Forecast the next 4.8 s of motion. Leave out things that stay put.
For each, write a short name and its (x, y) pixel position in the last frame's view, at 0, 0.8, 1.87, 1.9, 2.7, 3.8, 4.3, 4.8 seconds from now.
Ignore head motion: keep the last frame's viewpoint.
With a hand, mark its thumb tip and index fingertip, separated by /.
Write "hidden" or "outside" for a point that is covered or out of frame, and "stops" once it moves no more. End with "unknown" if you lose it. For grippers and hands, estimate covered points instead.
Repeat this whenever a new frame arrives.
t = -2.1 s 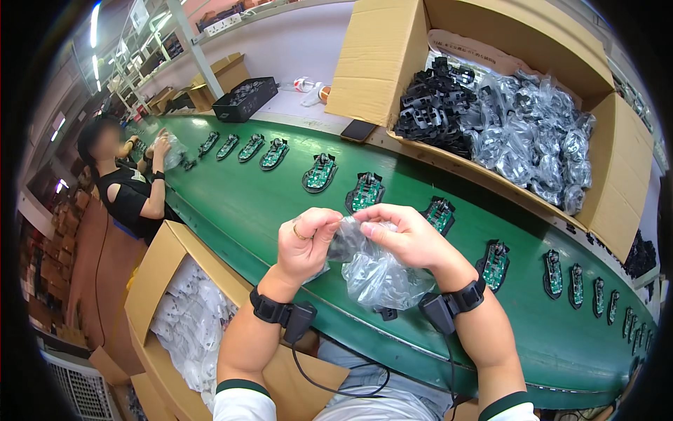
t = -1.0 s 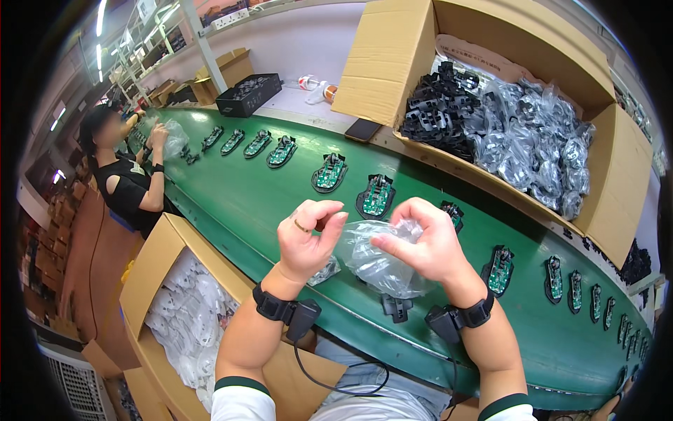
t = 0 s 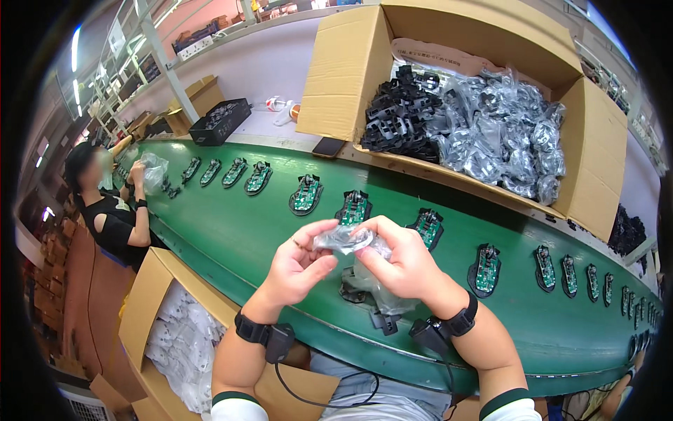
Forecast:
bunch of empty clear plastic bags: (383, 282) (378, 289) (389, 290) (389, 289) (383, 268) (354, 237) (373, 234) (376, 267)
small clear plastic parts bag: (343, 240) (358, 226) (345, 262) (346, 261) (340, 236) hidden hidden hidden
left hand: (333, 259)/(334, 221) (326, 247)/(326, 241) (325, 247)/(335, 234) (325, 247)/(335, 234) (334, 266)/(297, 193) (347, 257)/(343, 222) (363, 268)/(366, 236) (369, 300)/(382, 288)
right hand: (358, 255)/(355, 236) (381, 218)/(368, 219) (373, 256)/(372, 252) (375, 255)/(374, 251) (379, 199)/(377, 203) (371, 238)/(367, 229) (382, 242)/(375, 233) (358, 272)/(369, 252)

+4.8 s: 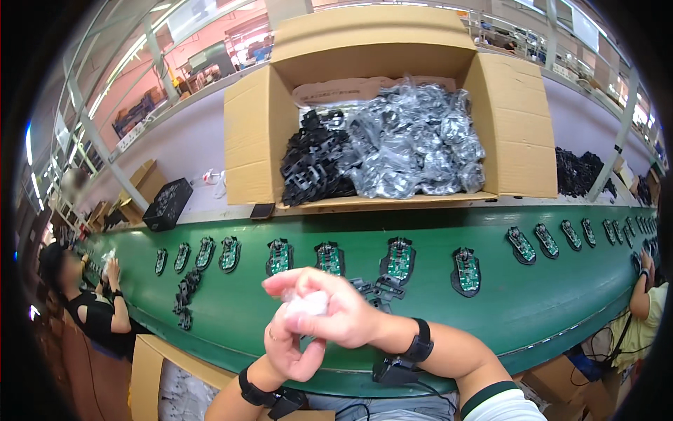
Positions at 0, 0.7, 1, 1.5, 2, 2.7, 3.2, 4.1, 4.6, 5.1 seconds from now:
bunch of empty clear plastic bags: (307, 308) (557, 219) (558, 208) (533, 205) (401, 281) (298, 287) (318, 292) (327, 291) (321, 300) (340, 280)
small clear plastic parts bag: hidden hidden hidden (334, 148) (241, 293) (274, 289) (287, 285) (291, 280) (299, 308) (304, 299)
left hand: (316, 336)/(317, 324) (401, 195)/(401, 166) (400, 180)/(405, 160) (335, 158)/(334, 135) (246, 301)/(237, 287) (257, 276)/(268, 298) (282, 301)/(274, 302) (285, 300)/(289, 291) (290, 304)/(288, 289) (281, 297)/(280, 289)
right hand: (291, 317)/(295, 298) (583, 194)/(572, 183) (579, 187)/(567, 179) (546, 181)/(522, 195) (386, 290)/(369, 278) (281, 304)/(276, 281) (297, 280)/(299, 277) (306, 270)/(300, 265) (312, 315)/(306, 292) (343, 283)/(334, 279)

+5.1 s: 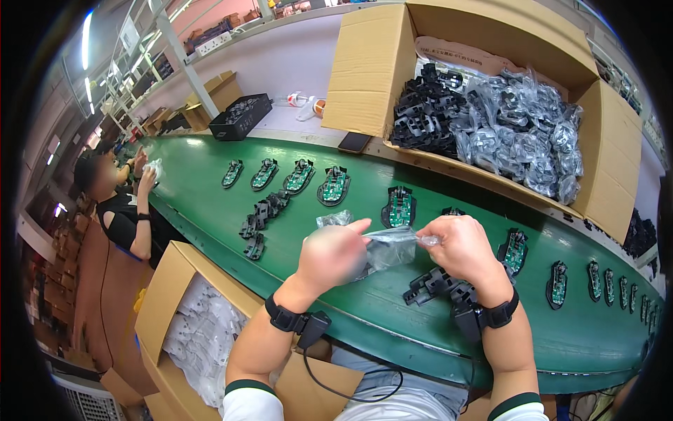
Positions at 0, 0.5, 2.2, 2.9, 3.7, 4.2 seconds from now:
bunch of empty clear plastic bags: (429, 241) (441, 224) (430, 250) (448, 262) (480, 241) (504, 224)
small clear plastic parts bag: (387, 249) (397, 235) hidden hidden hidden hidden
small clear plastic parts bag: (344, 258) (344, 258) (398, 232) (419, 232) (401, 260) (462, 252)
small clear plastic parts bag: (334, 221) hidden hidden hidden hidden (397, 273)
left hand: (364, 240)/(367, 231) (380, 218)/(375, 217) (379, 230)/(384, 223) (398, 248)/(405, 206) (387, 228)/(394, 215) (390, 281)/(394, 250)
right hand: (431, 245)/(423, 237) (436, 219)/(434, 217) (413, 244)/(415, 212) (440, 221)/(440, 205) (429, 247)/(421, 235) (487, 213)/(483, 197)

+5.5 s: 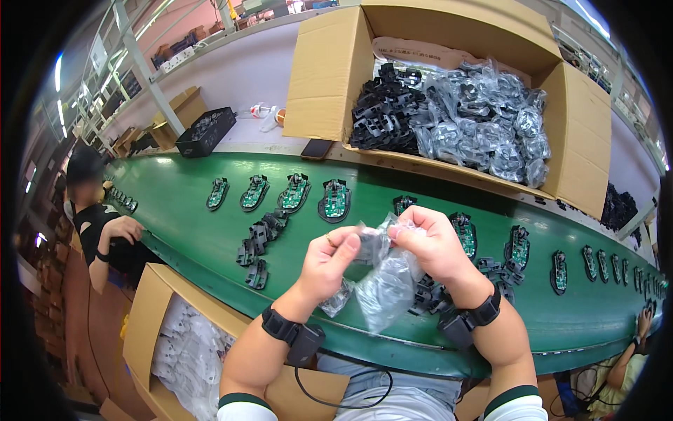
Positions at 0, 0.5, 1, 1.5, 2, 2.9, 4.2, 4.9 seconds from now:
bunch of empty clear plastic bags: (387, 289) (419, 252) (412, 253) (422, 246) (410, 289) (424, 283) (410, 239) (394, 296)
small clear plastic parts bag: (373, 242) (367, 237) (367, 243) (395, 222) hidden hidden hidden hidden
small clear plastic parts bag: (336, 299) (336, 299) (336, 299) (346, 295) (379, 246) (385, 248) (358, 230) (358, 248)
left hand: (356, 242)/(369, 230) (331, 225)/(338, 216) (340, 225)/(344, 216) (355, 291)/(352, 278) (346, 240)/(352, 222) (346, 240)/(352, 233) (343, 239)/(340, 232) (337, 245)/(335, 218)
right hand: (388, 231)/(394, 237) (417, 221)/(418, 217) (416, 219)/(408, 211) (439, 223)/(443, 221) (400, 264)/(398, 253) (412, 246)/(402, 235) (427, 208)/(421, 189) (404, 262)/(389, 260)

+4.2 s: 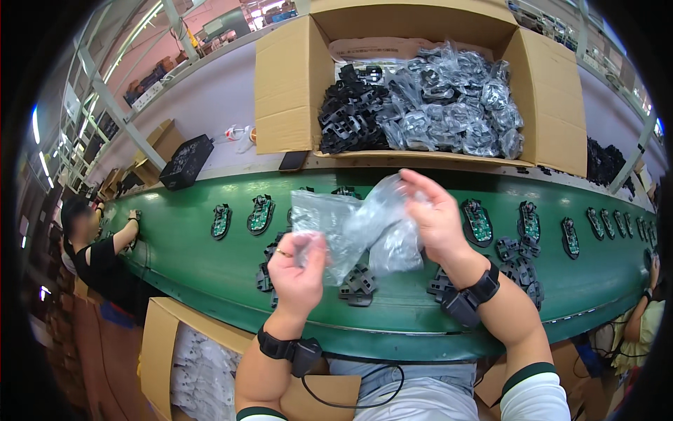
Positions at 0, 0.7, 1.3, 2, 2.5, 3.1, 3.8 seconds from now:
bunch of empty clear plastic bags: (392, 232) (384, 290) (371, 280) (386, 265) (344, 225) (382, 261) outside
small clear plastic parts bag: (324, 232) (333, 248) (335, 238) hidden hidden hidden hidden
left hand: (325, 243)/(321, 237) (321, 250)/(316, 224) (327, 246)/(326, 230) (381, 280)/(373, 274) (356, 278)/(347, 283) (388, 299)/(396, 282) unknown
right hand: (403, 199)/(395, 182) (388, 256)/(373, 255) (362, 249)/(367, 254) (373, 243)/(363, 242) (346, 256)/(344, 208) (387, 283)/(369, 256) outside

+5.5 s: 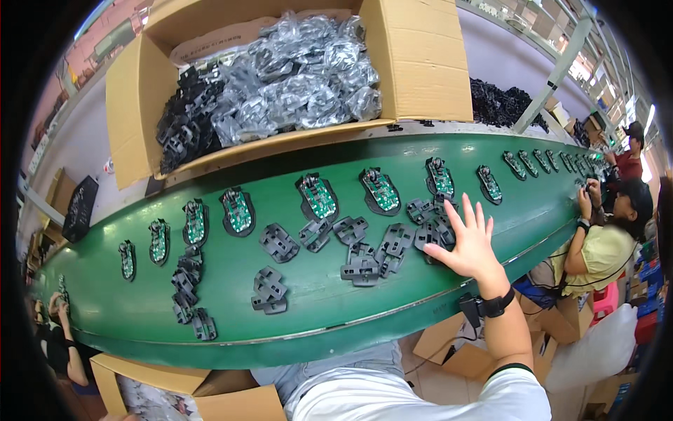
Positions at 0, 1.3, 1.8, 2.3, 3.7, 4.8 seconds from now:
pile of black plastic parts: (373, 247) (293, 279) (277, 272) (264, 262) (193, 102) (193, 102)
pile of black plastic parts: (189, 293) (189, 293) (189, 293) (189, 293) (231, 270) (227, 268)
right hand: (425, 252)/(446, 206) (321, 329)/(297, 273) (287, 320)/(269, 261) (263, 272)/(251, 240) (266, 292)/(246, 241) (231, 283)/(222, 244)

